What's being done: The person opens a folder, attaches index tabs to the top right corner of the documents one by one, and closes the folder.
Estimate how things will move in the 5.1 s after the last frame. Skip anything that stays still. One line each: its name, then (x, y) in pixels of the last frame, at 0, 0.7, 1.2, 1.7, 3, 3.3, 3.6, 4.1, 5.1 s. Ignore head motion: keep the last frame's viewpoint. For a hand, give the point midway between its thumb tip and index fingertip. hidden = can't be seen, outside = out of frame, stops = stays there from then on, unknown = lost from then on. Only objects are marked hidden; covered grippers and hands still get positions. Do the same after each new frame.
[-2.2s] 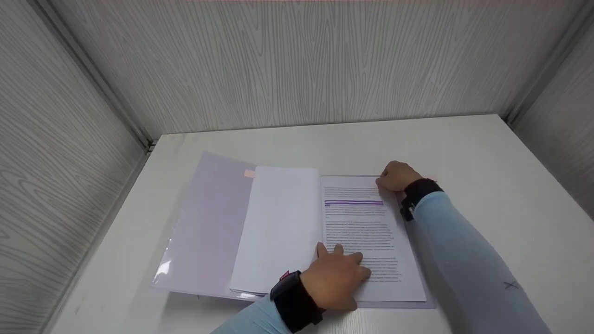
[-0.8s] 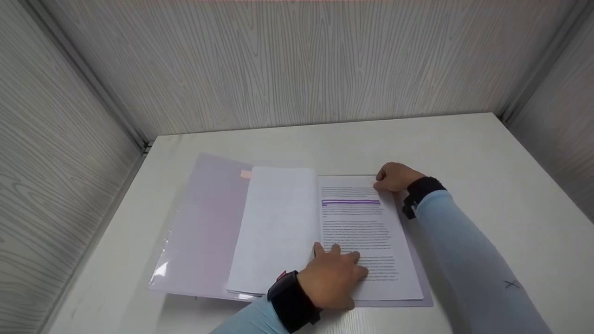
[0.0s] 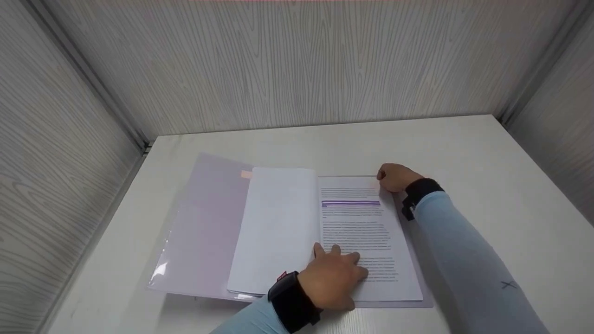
left hand: (355, 286) (354, 286) (355, 287) (356, 286) (337, 244) stops
right hand: (378, 177) (373, 179) (376, 180) (373, 179) (372, 214) (372, 215) (371, 215) (371, 217) (375, 190)

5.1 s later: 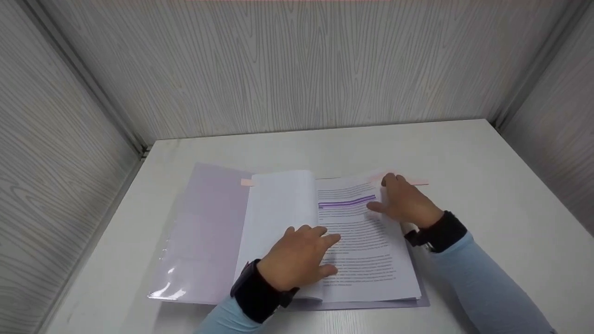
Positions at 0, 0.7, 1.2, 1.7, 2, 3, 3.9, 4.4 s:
page with purple highlighting: (360, 234) (354, 232) (330, 228) (290, 232) (280, 233) stops
pad of pink index tabs: (419, 182) (419, 182) (419, 182) (419, 182) (419, 182) (419, 182) (409, 186) (359, 191)
left hand: (333, 249) (331, 246) (310, 214) (312, 227) (318, 233) (314, 231) (316, 222) (324, 203)
right hand: (372, 193) (369, 177) (339, 205) (317, 233) (313, 238) (408, 171) (411, 181) (371, 187)

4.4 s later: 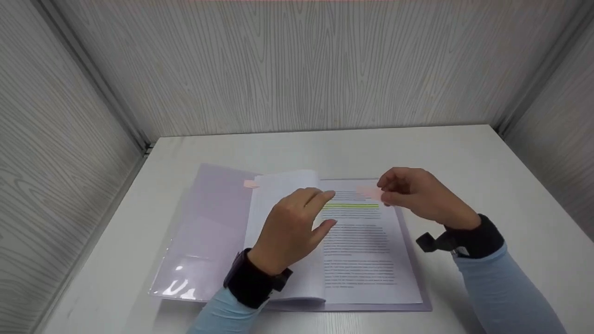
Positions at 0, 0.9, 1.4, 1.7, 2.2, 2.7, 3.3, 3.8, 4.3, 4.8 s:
pad of pink index tabs: (370, 192) (355, 226) (357, 215) (360, 217) (367, 212) (372, 217) (373, 221) (372, 217) (367, 205) (417, 169)
pink index tab: hidden hidden hidden hidden (351, 218) (357, 234) (363, 234) (362, 235) (361, 234) (359, 231)
left hand: (330, 203) (345, 220) (341, 212) (345, 214) (345, 214) (350, 218) (352, 219) (353, 220) (353, 222) (348, 220)
right hand: (377, 189) (358, 218) (362, 205) (360, 207) (354, 208) (350, 217) (347, 219) (347, 216) (355, 201) (412, 160)

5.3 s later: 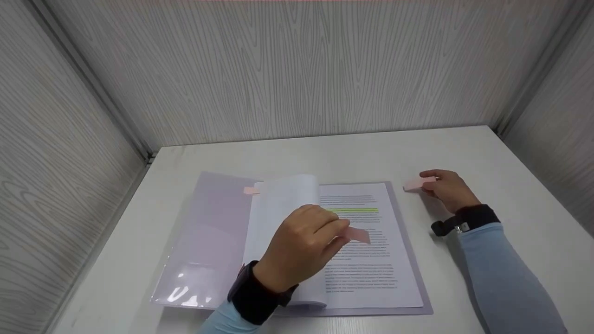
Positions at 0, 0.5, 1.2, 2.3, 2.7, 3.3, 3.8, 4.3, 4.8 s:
pink index tab: (356, 235) (356, 235) (355, 234) (355, 224) (362, 207) (373, 192) stops
left hand: (345, 225) (345, 225) (344, 224) (337, 219) (349, 232) (350, 285) stops
right hand: (417, 176) (414, 177) (404, 179) (349, 218) (351, 200) (365, 183) (367, 187) stops

